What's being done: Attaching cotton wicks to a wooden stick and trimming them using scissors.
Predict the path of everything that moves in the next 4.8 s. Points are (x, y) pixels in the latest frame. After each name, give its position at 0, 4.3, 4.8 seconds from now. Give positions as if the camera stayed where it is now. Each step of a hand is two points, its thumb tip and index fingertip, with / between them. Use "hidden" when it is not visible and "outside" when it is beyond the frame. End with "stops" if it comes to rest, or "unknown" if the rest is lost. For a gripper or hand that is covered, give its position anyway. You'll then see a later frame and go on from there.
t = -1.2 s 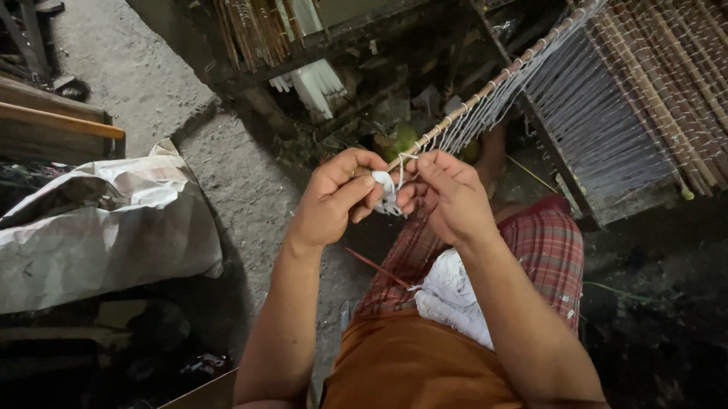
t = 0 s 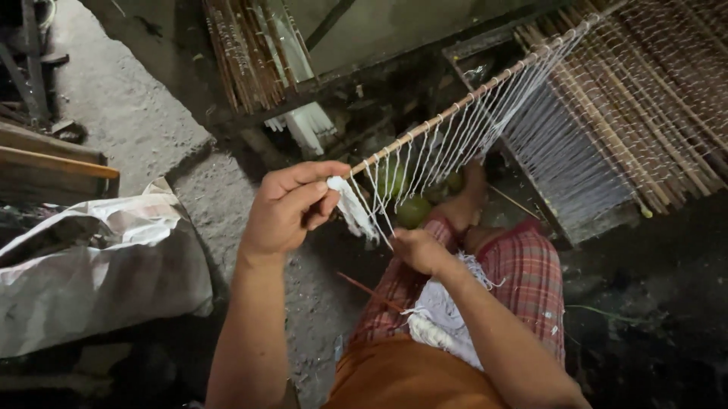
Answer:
small bundle of white cotton wicks: (353, 210) (378, 238) (391, 215)
left hand: (323, 187)/(343, 165) (372, 238)/(376, 241) (388, 208)/(380, 224)

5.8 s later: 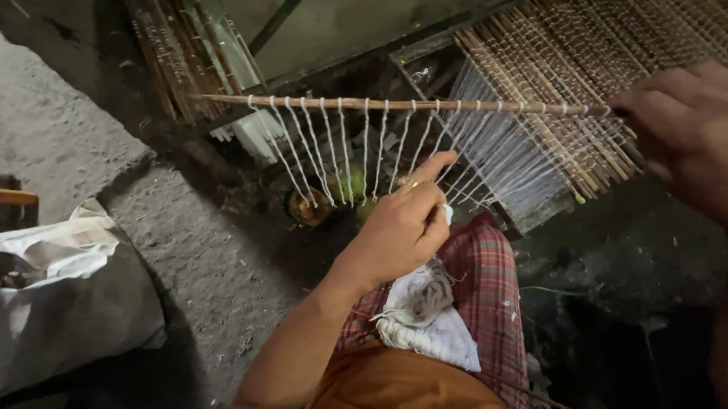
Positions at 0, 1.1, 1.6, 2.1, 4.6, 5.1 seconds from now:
wooden stick strung with wicks: (427, 106) (390, 104) (399, 45) hidden hidden hidden
small bundle of white cotton wicks: (447, 214) (507, 216) (486, 221) (408, 243) hidden hidden
left hand: (444, 211)/(430, 227) (506, 214)/(486, 227) (484, 225)/(467, 235) (384, 234)/(396, 238) unknown
right hand: (621, 117)/(609, 105) (623, 128)/(600, 110) (633, 107)/(620, 89) unknown

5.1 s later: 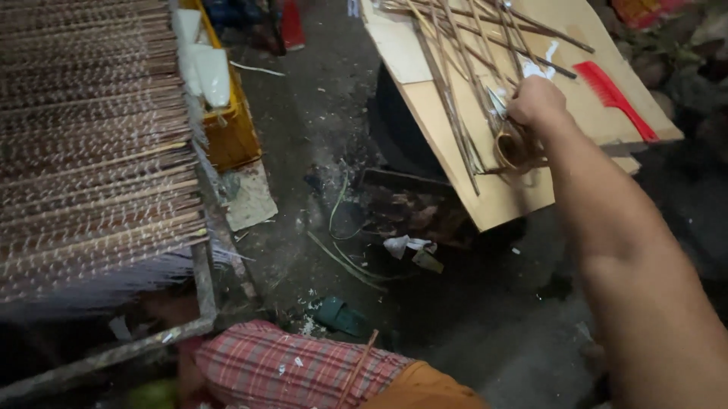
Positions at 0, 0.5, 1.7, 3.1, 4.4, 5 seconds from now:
bare wooden stick: (512, 55) hidden outside (186, 401) outside outside

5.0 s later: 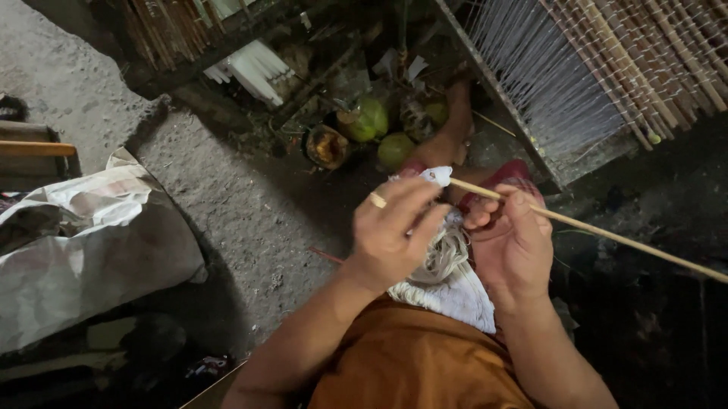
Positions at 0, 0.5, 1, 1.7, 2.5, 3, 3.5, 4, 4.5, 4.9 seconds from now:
small bundle of white cotton wicks: (437, 176) (448, 200) (453, 197) (444, 189) (458, 198) (471, 178) (482, 166) (482, 170) (465, 172) (453, 176)
bare wooden stick: (586, 227) (573, 216) (590, 221) (575, 235) (581, 222) (408, 160) (480, 151) (476, 158) (486, 157) (460, 151)
left hand: (445, 198)/(443, 190) (447, 200)/(443, 190) (441, 192)/(438, 191) (446, 197)/(451, 205) (441, 188)/(443, 185) (457, 167)/(461, 160) (463, 161)/(463, 139) (471, 170)/(466, 158) (474, 178)/(440, 181) (438, 167)/(426, 174)
right hand: (514, 197)/(498, 188) (511, 196)/(494, 195) (517, 198)/(503, 193) (516, 207)/(502, 199) (521, 202)/(502, 194) (546, 164)/(526, 158) (575, 139)/(555, 137) (505, 166)/(489, 168) (476, 177)/(475, 178) (517, 165)/(507, 170)

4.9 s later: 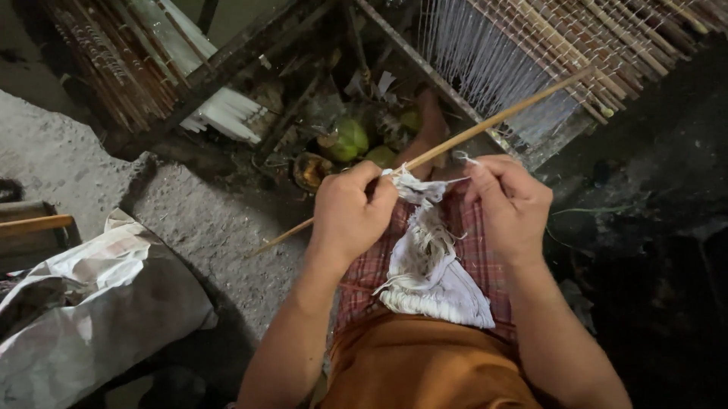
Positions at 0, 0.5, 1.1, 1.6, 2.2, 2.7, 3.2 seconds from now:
small bundle of white cotton wicks: (414, 187) (408, 191) (406, 216) (398, 207) (399, 199) (397, 214) (397, 216)
bare wooden stick: (415, 164) (420, 171) (387, 213) (383, 211) (385, 206) (388, 218) (386, 219)
single white cotton wick: (454, 181) (440, 188) (489, 182) (481, 177) (480, 175) (483, 181) (479, 183)
left hand: (397, 182)/(390, 189) (395, 190)/(391, 195) (370, 220)/(364, 237) (379, 217)/(374, 214) (385, 215)/(374, 202) (383, 226)/(374, 214) (382, 228)/(373, 215)
right hand: (471, 166)/(463, 173) (461, 177)/(455, 175) (593, 144)/(581, 150) (554, 149)/(543, 150) (558, 150)/(558, 142) (557, 150)/(548, 136) (542, 158)/(552, 133)

